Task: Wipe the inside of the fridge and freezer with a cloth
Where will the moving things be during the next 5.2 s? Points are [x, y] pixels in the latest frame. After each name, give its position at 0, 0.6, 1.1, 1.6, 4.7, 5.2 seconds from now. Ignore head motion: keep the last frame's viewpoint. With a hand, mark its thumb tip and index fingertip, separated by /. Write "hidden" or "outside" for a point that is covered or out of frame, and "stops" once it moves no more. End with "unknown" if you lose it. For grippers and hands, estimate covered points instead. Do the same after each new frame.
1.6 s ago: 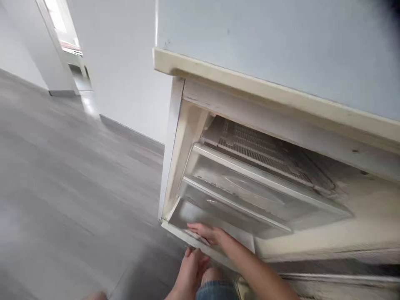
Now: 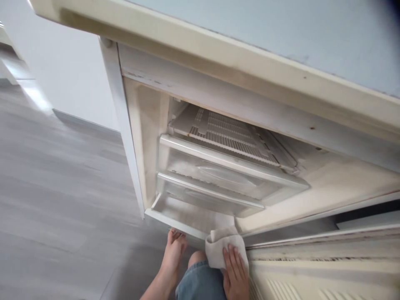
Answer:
light grey cloth: [225, 247] [198, 229] [188, 216] hidden [192, 232] [231, 237]
clear plastic freezer drawer: [193, 221] [195, 218] [196, 213] [194, 211] stops
left hand: [186, 242]/[181, 227] [209, 262]/[213, 248] [203, 260]/[208, 248] [205, 259]/[207, 249] [192, 283]/[195, 286] unknown
right hand: [226, 267]/[225, 251] [203, 243]/[196, 234] [195, 224]/[190, 222] unknown

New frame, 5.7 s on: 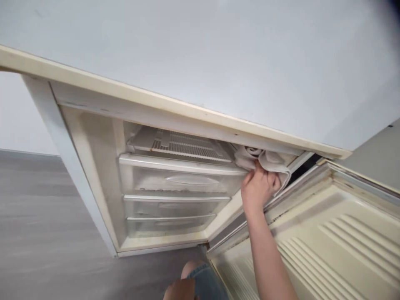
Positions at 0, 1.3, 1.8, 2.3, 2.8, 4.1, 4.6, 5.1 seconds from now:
light grey cloth: [266, 165] [205, 234] [201, 249] [205, 242] [212, 247] [209, 249] [256, 263] outside
right hand: [253, 174]/[257, 163] [205, 241]/[204, 235] [202, 251]/[201, 248] [224, 231]/[208, 232] [217, 238]/[215, 239] [226, 237]/[225, 243] [277, 258]/[261, 242] outside

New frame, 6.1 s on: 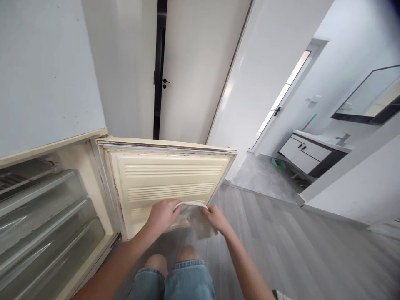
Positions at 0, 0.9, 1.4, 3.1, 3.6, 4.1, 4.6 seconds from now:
light grey cloth: [193, 220] [167, 164] [140, 161] hidden [188, 176] [149, 175] [216, 170]
left hand: [183, 205]/[182, 208] [162, 139]/[155, 146] [162, 140]/[151, 148] [160, 141]/[153, 147] [160, 139]/[152, 147] stops
right hand: [201, 207]/[200, 215] [150, 184]/[154, 167] [134, 174]/[132, 157] unknown

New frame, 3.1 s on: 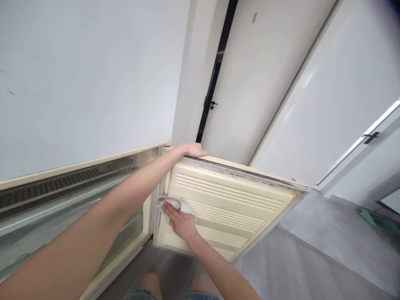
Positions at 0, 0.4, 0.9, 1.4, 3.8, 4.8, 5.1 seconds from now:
light grey cloth: hidden [233, 198] [194, 186] [267, 201] [255, 199] [192, 178] [206, 179]

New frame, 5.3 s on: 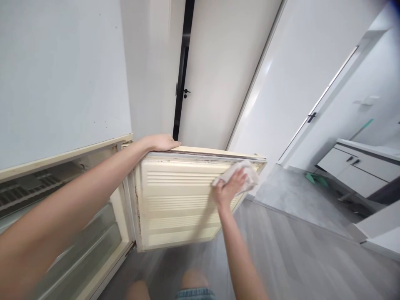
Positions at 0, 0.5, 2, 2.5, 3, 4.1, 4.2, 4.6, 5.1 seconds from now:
light grey cloth: [238, 177] [209, 170] hidden [188, 170] [158, 170] [184, 199] [191, 199] [208, 198] [162, 211]
right hand: [221, 180]/[238, 169] [191, 174]/[198, 160] unknown

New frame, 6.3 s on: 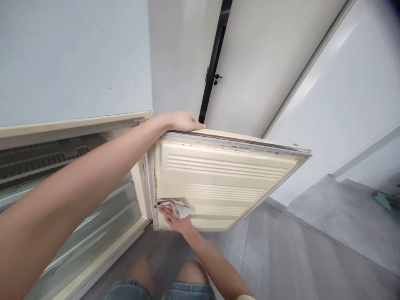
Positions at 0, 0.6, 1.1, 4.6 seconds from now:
light grey cloth: [175, 208] [240, 207] [164, 215] [260, 206]
left hand: [207, 129]/[199, 137] [205, 129]/[198, 137] [204, 130]/[194, 138] [200, 102]/[204, 102]
right hand: [167, 216]/[161, 209] [227, 211]/[237, 203] [158, 223]/[152, 214] [272, 200]/[261, 197]

